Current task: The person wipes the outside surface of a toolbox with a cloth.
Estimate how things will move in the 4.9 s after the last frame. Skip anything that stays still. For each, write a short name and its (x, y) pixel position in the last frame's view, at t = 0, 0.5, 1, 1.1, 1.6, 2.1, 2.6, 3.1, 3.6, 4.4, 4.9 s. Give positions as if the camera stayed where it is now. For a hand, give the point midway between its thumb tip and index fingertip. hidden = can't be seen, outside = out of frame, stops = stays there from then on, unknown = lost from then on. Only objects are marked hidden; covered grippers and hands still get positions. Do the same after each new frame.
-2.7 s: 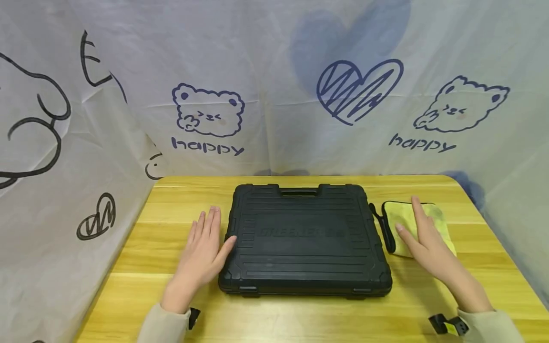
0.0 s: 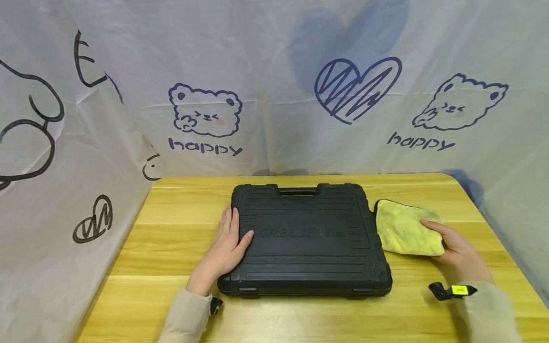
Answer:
yellow cloth with black trim: hidden hidden (372, 168) (358, 166) (308, 173) (289, 188) (272, 192) (263, 197) (265, 205) (279, 250) (280, 267)

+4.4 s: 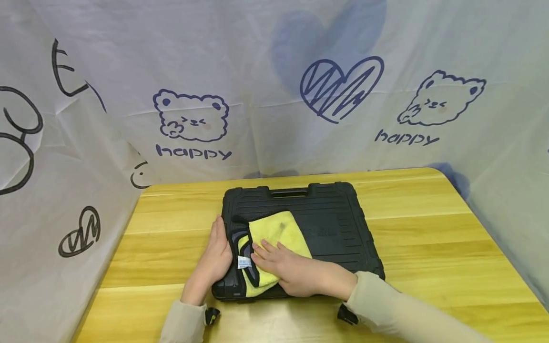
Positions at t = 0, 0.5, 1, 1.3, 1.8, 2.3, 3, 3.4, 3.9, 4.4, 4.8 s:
yellow cloth with black trim: (270, 252) (272, 269) (274, 250) (284, 223) (301, 201) (315, 196) (307, 226) (302, 256) (307, 276) (310, 266) (321, 237)
right hand: (264, 259) (275, 274) (284, 249) (292, 224) (305, 201) (315, 196) (306, 229) (307, 260) (313, 275) (322, 261) (329, 235)

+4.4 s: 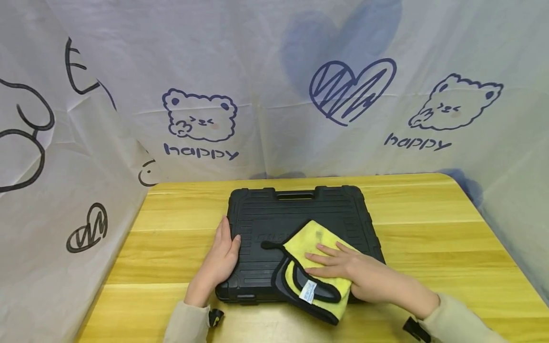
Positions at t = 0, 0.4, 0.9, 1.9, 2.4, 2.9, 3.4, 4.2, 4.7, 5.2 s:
yellow cloth with black trim: (316, 271) (327, 241) (339, 208) (343, 206) (350, 234) (356, 259) (361, 279) (349, 299) (319, 232) (284, 165)
right hand: (328, 265) (336, 239) (347, 209) (347, 211) (354, 238) (360, 265) (364, 285) (357, 297) (326, 218) (295, 160)

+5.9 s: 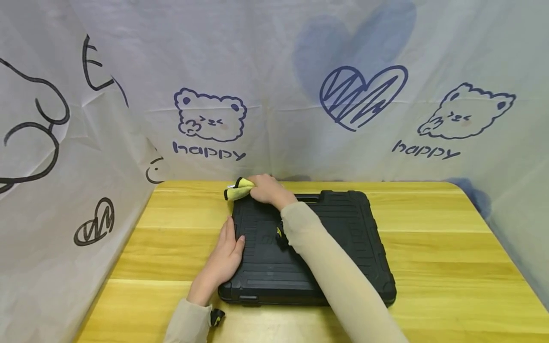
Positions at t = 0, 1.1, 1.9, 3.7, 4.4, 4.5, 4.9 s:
yellow cloth with black trim: (245, 190) (248, 194) (293, 190) (346, 190) (350, 189) stops
right hand: (249, 183) (253, 186) (302, 188) (352, 190) unknown

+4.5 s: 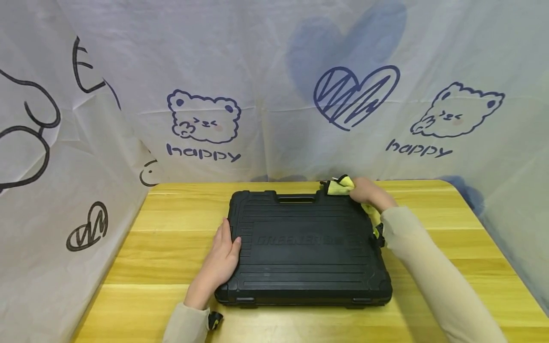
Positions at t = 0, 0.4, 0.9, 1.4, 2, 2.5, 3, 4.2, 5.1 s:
yellow cloth with black trim: (346, 189) (348, 190) (353, 193) (357, 197) (363, 210) (374, 231) (384, 257) (386, 254) (392, 287)
right hand: (348, 192) (351, 194) (357, 202) (358, 211) (364, 224) (376, 244) (384, 269) (383, 264) (385, 295)

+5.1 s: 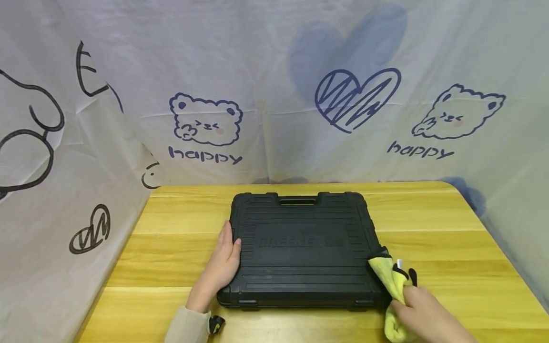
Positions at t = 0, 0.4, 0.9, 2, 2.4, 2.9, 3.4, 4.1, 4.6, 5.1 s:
yellow cloth with black trim: (395, 289) (400, 298) (397, 306) (340, 313) (311, 313) (276, 312) (247, 310) (240, 306) (267, 309) (318, 309)
right hand: (388, 297) (387, 302) (382, 312) (332, 306) (311, 305) (279, 303) (249, 305) (233, 303) (273, 300) (317, 297)

